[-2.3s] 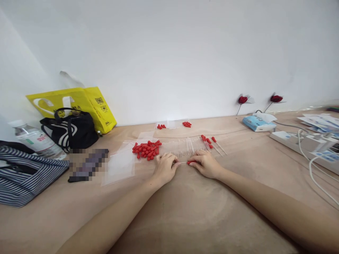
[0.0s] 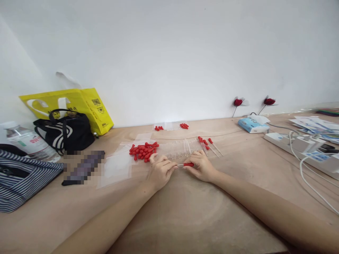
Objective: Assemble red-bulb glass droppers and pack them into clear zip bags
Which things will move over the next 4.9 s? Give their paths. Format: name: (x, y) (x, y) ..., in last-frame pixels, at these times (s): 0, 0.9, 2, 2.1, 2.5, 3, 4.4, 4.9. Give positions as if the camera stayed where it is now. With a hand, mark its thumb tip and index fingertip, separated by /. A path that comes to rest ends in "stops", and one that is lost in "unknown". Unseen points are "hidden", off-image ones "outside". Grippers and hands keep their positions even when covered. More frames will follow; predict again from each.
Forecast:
red rubber bulb: (189, 164) (188, 153) (208, 142) stops
clear glass dropper tube: (180, 165) (181, 160) hidden hidden (214, 150) stops
red rubber bulb: hidden hidden hidden hidden hidden (174, 157) (170, 162) (171, 162)
left hand: (177, 166)/(178, 167) (178, 164)/(180, 163) (179, 167)/(181, 169) (179, 167)/(182, 169) (180, 167)/(182, 169) (174, 156)/(175, 157) (172, 164)/(174, 164) (172, 164)/(175, 160)
right hand: (184, 168)/(185, 168) (181, 157)/(182, 152) (208, 147)/(208, 147) (208, 148)/(207, 148) (211, 144)/(215, 148) (175, 162)/(176, 164) unknown

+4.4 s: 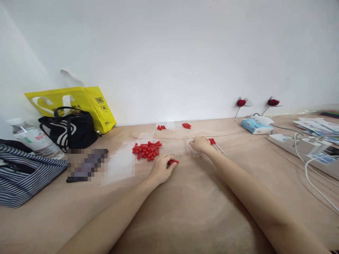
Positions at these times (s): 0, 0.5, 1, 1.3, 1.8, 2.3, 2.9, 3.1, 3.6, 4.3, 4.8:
red rubber bulb: (173, 162) (174, 161) (173, 161) (173, 161) (177, 166) (177, 166) (178, 164) (179, 155) (212, 141) stops
left hand: (175, 163)/(177, 163) (176, 163)/(178, 159) (176, 161)/(178, 161) (177, 162)/(178, 162) (180, 166)/(180, 167) (181, 167)/(181, 169) (179, 164)/(181, 165) (179, 162)/(179, 154) (177, 164)/(177, 161) (177, 165)/(178, 164) (177, 165)/(178, 164)

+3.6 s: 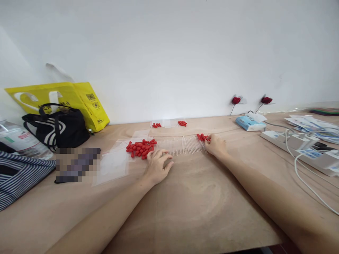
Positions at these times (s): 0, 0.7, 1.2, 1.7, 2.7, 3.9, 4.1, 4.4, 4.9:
red rubber bulb: hidden hidden hidden hidden (145, 150) (168, 164) (166, 161) stops
left hand: (171, 162)/(172, 159) (172, 163)/(173, 162) (172, 163)/(172, 162) (171, 160)/(172, 161) (149, 149)/(149, 148) (169, 166)/(171, 165) (168, 163)/(170, 163) (167, 161)/(170, 160) (167, 160)/(170, 161)
right hand: (208, 142)/(208, 141) (203, 143)/(203, 144) (203, 146)/(200, 145) (196, 141)/(198, 148) (188, 160)/(191, 162) (187, 160)/(186, 161) (188, 159)/(183, 159) (185, 160)/(182, 162) (183, 164)/(176, 162)

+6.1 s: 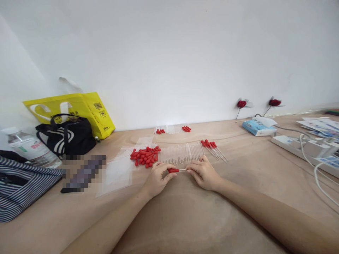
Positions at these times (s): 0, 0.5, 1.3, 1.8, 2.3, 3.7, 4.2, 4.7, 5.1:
red rubber bulb: (173, 170) (173, 170) (206, 144) hidden hidden hidden hidden hidden hidden
red rubber bulb: hidden hidden (154, 160) (152, 161) (152, 158) (172, 168) (174, 166) (173, 167) (176, 173)
left hand: (177, 174)/(178, 170) (176, 172)/(177, 172) (157, 159)/(156, 158) (156, 160)/(153, 159) (155, 159)/(150, 158) (173, 169)/(175, 169) (175, 167)/(178, 167) (175, 167)/(177, 169) (178, 174)/(179, 177)
right hand: (189, 171)/(186, 173) (188, 171)/(185, 173) (208, 151)/(207, 151) (207, 152)/(207, 154) (206, 149)/(208, 153) (192, 166)/(192, 167) (190, 169)/(186, 168) (190, 172)/(182, 171) (198, 171)/(187, 173)

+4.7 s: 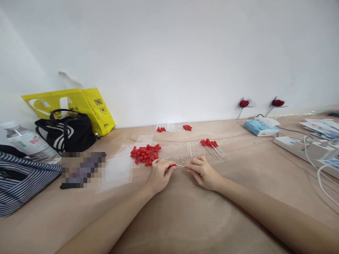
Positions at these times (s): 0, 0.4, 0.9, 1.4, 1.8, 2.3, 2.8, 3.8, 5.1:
red rubber bulb: (173, 165) (176, 172) (176, 173) (175, 170) (175, 168) (207, 143) (207, 142) hidden hidden
red rubber bulb: hidden hidden hidden hidden hidden hidden (153, 158) (168, 156) (175, 163)
clear glass dropper tube: hidden hidden hidden hidden hidden hidden hidden (192, 153) (182, 165)
left hand: (175, 166)/(177, 167) (178, 173)/(179, 176) (178, 173)/(179, 177) (178, 172)/(180, 172) (177, 169)/(178, 170) (160, 159)/(159, 157) (158, 158)/(155, 155) (168, 158)/(169, 156) (175, 165)/(178, 165)
right hand: (190, 171)/(182, 169) (198, 171)/(187, 172) (191, 172)/(186, 175) (189, 171)/(185, 172) (189, 171)/(184, 171) (212, 146)/(211, 146) (206, 148)/(207, 150) (197, 157)/(195, 157) (188, 169)/(185, 170)

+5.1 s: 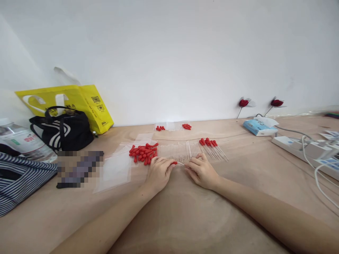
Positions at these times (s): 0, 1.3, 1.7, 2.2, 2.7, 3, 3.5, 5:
red rubber bulb: (174, 163) (177, 171) (174, 170) (172, 171) (207, 142) (207, 142) hidden hidden
red rubber bulb: hidden hidden hidden hidden hidden hidden (151, 153) (175, 168)
left hand: (174, 164)/(177, 164) (178, 171)/(179, 173) (178, 170)/(178, 171) (176, 172)/(177, 171) (167, 164)/(168, 159) (167, 165)/(167, 163) (154, 154)/(153, 152) (176, 168)/(180, 168)
right hand: (188, 169)/(185, 169) (187, 170)/(186, 172) (186, 169)/(183, 171) (185, 172)/(183, 170) (211, 146)/(211, 145) (208, 146)/(208, 148) (204, 149)/(205, 152) (192, 166)/(194, 166)

